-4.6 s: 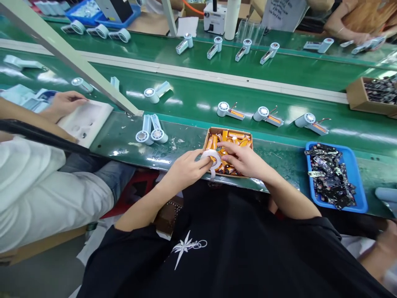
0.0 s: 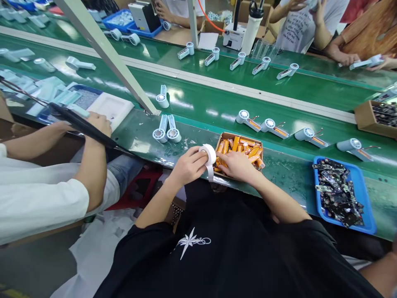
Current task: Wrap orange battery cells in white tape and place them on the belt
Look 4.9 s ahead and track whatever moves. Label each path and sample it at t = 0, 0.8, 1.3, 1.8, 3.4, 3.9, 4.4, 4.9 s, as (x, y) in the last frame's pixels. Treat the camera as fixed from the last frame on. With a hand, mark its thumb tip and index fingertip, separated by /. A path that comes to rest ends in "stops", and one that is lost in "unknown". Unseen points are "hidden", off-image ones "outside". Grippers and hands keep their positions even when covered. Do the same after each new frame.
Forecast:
white tape roll: (208, 155) (218, 165) (222, 156) (194, 152) (194, 152) (197, 142) (210, 146) (222, 153)
light blue fan housing: (173, 130) (173, 130) (173, 130) (171, 124) (244, 115) (264, 121) stops
orange battery cell: hidden (230, 160) (244, 147) (293, 152) (255, 119) (271, 125) stops
left hand: (204, 163)/(210, 163) (216, 169)/(219, 166) (227, 162)/(230, 158) (188, 133)/(182, 129) (235, 116)/(235, 115) (200, 151)/(200, 147) (208, 154)/(213, 150) (218, 164)/(227, 156)
right hand: (219, 165)/(217, 153) (229, 164)/(227, 156) (240, 145)/(243, 142) (290, 155)/(305, 144) (248, 121)/(249, 117) (261, 160)/(257, 153) (235, 205)/(237, 204) (253, 154)/(254, 146)

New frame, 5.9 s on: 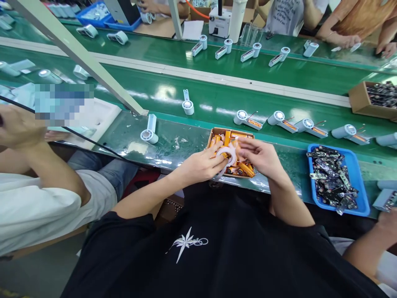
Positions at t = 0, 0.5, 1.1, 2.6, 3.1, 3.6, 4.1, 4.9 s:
white tape roll: (226, 156) (199, 155) (184, 144) (184, 144) (203, 153) (197, 154) (218, 162) (220, 160)
light blue fan housing: (187, 103) (187, 103) (195, 100) (223, 114) stops
orange battery cell: (236, 149) (331, 124) (307, 127) (228, 118) stops
orange battery cell: hidden hidden hidden hidden hidden (234, 153) (245, 149) (239, 148)
left hand: (219, 164)/(229, 162) (205, 169)/(208, 168) (209, 109)/(200, 104) (192, 141)/(192, 136) (206, 165)/(208, 158) (194, 162)/(201, 161) (213, 169)/(221, 167) (223, 166)/(222, 163)
right hand: (236, 153)/(234, 143) (317, 133)/(342, 123) (289, 142)/(312, 136) (256, 138)/(252, 134) (209, 188)/(209, 188) (236, 160)/(230, 160) (242, 151)/(247, 146) (231, 153)/(239, 137)

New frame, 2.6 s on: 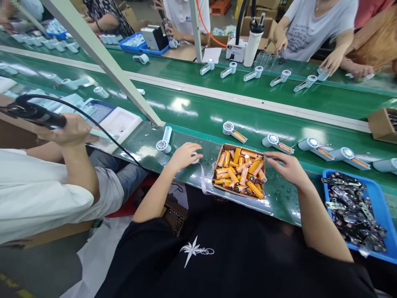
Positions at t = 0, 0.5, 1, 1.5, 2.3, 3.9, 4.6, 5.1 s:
white tape roll: (195, 156) (213, 169) (207, 168) (227, 178) (229, 176) (194, 166) hidden hidden
light blue fan housing: (164, 141) (164, 141) (164, 141) (164, 141) (164, 141) (230, 133) (228, 132) (238, 133)
orange battery cell: hidden hidden (238, 174) (240, 187) (241, 181) (238, 123) hidden hidden
left hand: (202, 153)/(202, 149) (215, 180)/(218, 174) (203, 176)/(210, 175) (222, 185)/(229, 183) (231, 184)/(231, 180) (225, 133)/(226, 133) (231, 126)/(231, 127) (236, 129)/(237, 131)
right hand: (266, 158)/(262, 153) (217, 205)/(216, 205) (245, 178)/(238, 177) (252, 171)/(258, 167) (241, 171)/(250, 156) (235, 129)/(232, 123) (232, 137)/(230, 133) (246, 132)/(241, 132)

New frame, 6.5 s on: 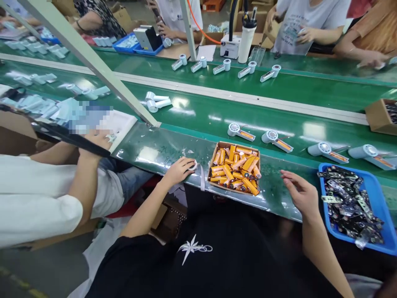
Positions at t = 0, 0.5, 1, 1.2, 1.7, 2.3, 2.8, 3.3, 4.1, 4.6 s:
white tape roll: (192, 165) (204, 171) (203, 177) (213, 183) (230, 190) (237, 184) (246, 220) (186, 164) (186, 164) hidden
light blue fan housing: (158, 103) (158, 103) (158, 103) (158, 103) (158, 103) (158, 103) (158, 103) (158, 103) (230, 125) (231, 131)
orange battery cell: hidden hidden (250, 187) (250, 186) (250, 197) (252, 182) (305, 164) (303, 180) (261, 136) (238, 126)
left hand: (195, 170)/(196, 167) (206, 181)/(209, 181) (204, 186)/(203, 183) (213, 191)/(214, 189) (226, 195)/(231, 195) (233, 194)/(238, 190) (234, 215)/(241, 216) (180, 137)/(179, 133) (216, 133)/(224, 131) (229, 127)/(229, 127)
right hand: (284, 180)/(281, 175) (218, 218)/(227, 225) (256, 202)/(255, 188) (255, 193)/(252, 186) (252, 196)/(255, 189) (250, 184)/(253, 170) (299, 168)/(312, 156) (301, 181)/(313, 174) (260, 141)/(264, 133) (235, 129)/(233, 125)

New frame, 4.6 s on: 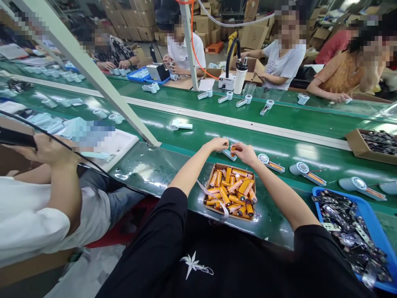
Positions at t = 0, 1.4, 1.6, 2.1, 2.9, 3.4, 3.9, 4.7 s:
white tape roll: hidden (193, 187) (201, 189) (198, 193) (224, 203) (215, 193) (216, 201) (226, 224)
light blue fan housing: (228, 153) (243, 157) stops
orange battery cell: hidden hidden hidden (243, 189) (236, 189) (233, 203) (231, 202) (239, 216)
left hand: (226, 149)/(227, 148) (189, 194)/(194, 192) (195, 199)/(203, 195) (193, 203)/(202, 199) (216, 209)/(227, 209) (216, 206)/(221, 196) (226, 210)/(221, 204) (219, 230)/(222, 228)
right hand: (231, 151)/(230, 147) (226, 171)/(224, 162) (213, 210)/(218, 217) (246, 188)/(239, 181) (237, 186)/(233, 180) (239, 205)/(240, 198) (231, 216)/(235, 199) (236, 218)/(230, 202)

